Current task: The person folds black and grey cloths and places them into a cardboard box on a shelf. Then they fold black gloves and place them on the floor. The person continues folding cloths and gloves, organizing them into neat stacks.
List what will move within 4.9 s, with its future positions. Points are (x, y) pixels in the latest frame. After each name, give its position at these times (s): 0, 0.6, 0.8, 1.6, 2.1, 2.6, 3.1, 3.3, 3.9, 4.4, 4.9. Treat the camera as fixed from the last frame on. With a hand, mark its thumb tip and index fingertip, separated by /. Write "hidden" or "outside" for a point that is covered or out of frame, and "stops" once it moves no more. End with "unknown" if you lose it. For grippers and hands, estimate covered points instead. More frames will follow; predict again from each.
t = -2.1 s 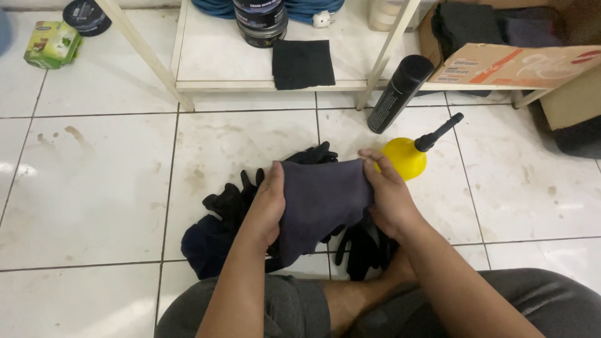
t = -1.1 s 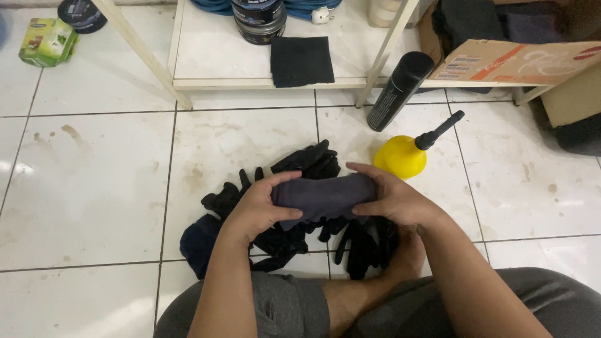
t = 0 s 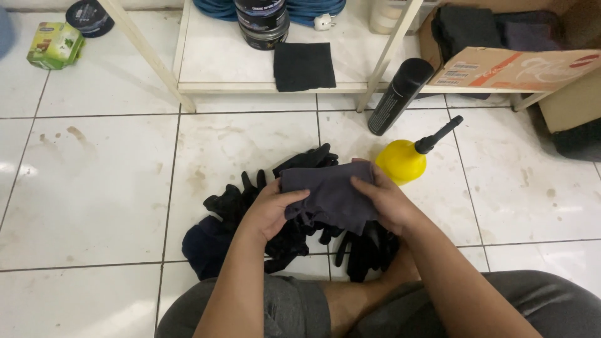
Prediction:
grey cloth: (329, 194) (319, 151) (314, 108) (305, 63) stops
bunch of black gloves: (310, 159) (310, 159) (310, 159) (313, 161) (322, 214) (316, 199) (315, 202) (323, 213) (328, 208) (339, 210) (361, 195)
left hand: (311, 190)/(301, 173) (297, 135)/(280, 130) (293, 98)/(273, 91) (316, 168)/(290, 151) (318, 206)/(305, 209) (293, 181)/(303, 182) (311, 194)/(306, 185) (329, 218)/(307, 185) (332, 191)/(318, 185) (349, 206)/(323, 185) (329, 180)/(322, 190)
right hand: (345, 177)/(356, 161) (343, 142)/(352, 130) (336, 105)/(345, 89) (322, 154)/(325, 134) (346, 231)/(337, 215) (363, 196)/(358, 175) (352, 206)/(358, 166) (342, 213)/(377, 169) (345, 212)/(363, 187) (353, 197)/(357, 171) (363, 191)/(380, 152)

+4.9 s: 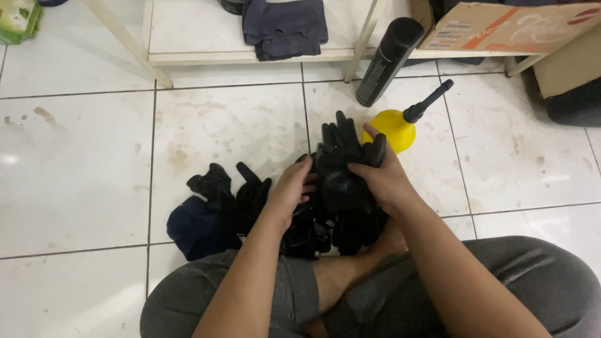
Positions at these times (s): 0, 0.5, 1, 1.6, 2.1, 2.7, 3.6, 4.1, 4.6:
bunch of black gloves: (345, 169) (369, 160) (364, 164) (357, 161) (329, 172) (350, 160) (342, 166) (326, 173) (324, 169)
black glove: hidden (298, 184) (312, 197) (282, 169) (321, 172) hidden hidden hidden hidden
black glove: hidden hidden hidden (305, 192) (300, 191) (295, 191) (297, 191) (316, 176) (317, 169)
left hand: (311, 154)/(306, 165) (334, 185)/(323, 183) (297, 221)/(315, 185) (269, 158)/(273, 166) (322, 165)/(315, 157) (286, 208)/(278, 195) (295, 169)/(293, 159) (320, 155)/(307, 154) (319, 153)/(282, 150)
right hand: (347, 165)/(365, 123) (372, 153)/(377, 120) (362, 160)/(368, 129) (360, 145)/(372, 131) (333, 159)/(330, 150) (359, 147)/(366, 146) (346, 156)/(356, 151) (323, 163)/(327, 155) (321, 168)/(316, 163)

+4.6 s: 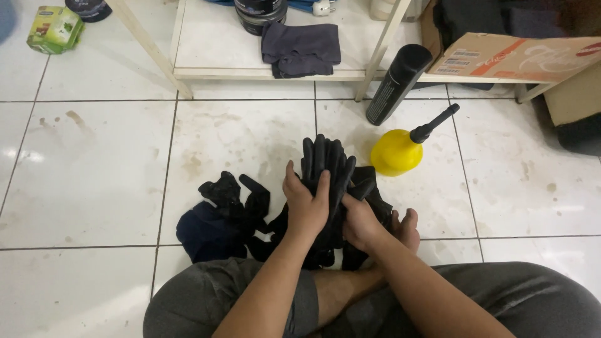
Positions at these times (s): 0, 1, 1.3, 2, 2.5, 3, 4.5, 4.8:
bunch of black gloves: (331, 183) (361, 176) (357, 179) (334, 188) (360, 171) (368, 159) (321, 187) (321, 206)
black glove: hidden (307, 199) (301, 197) (325, 187) hidden hidden hidden hidden
left hand: (326, 168)/(291, 163) (305, 205)/(286, 190) (300, 190)/(291, 188) (331, 195)/(321, 173) (306, 181)/(307, 177) (359, 179)/(354, 175) (329, 229)/(345, 229) (300, 195)/(306, 194)
right hand: (327, 182)/(324, 178) (358, 166)/(377, 155) (357, 171)/(374, 161) (335, 178)/(331, 181) (366, 154)/(375, 154) (381, 140)/(385, 145) (329, 187)/(333, 193) (325, 194)/(334, 202)

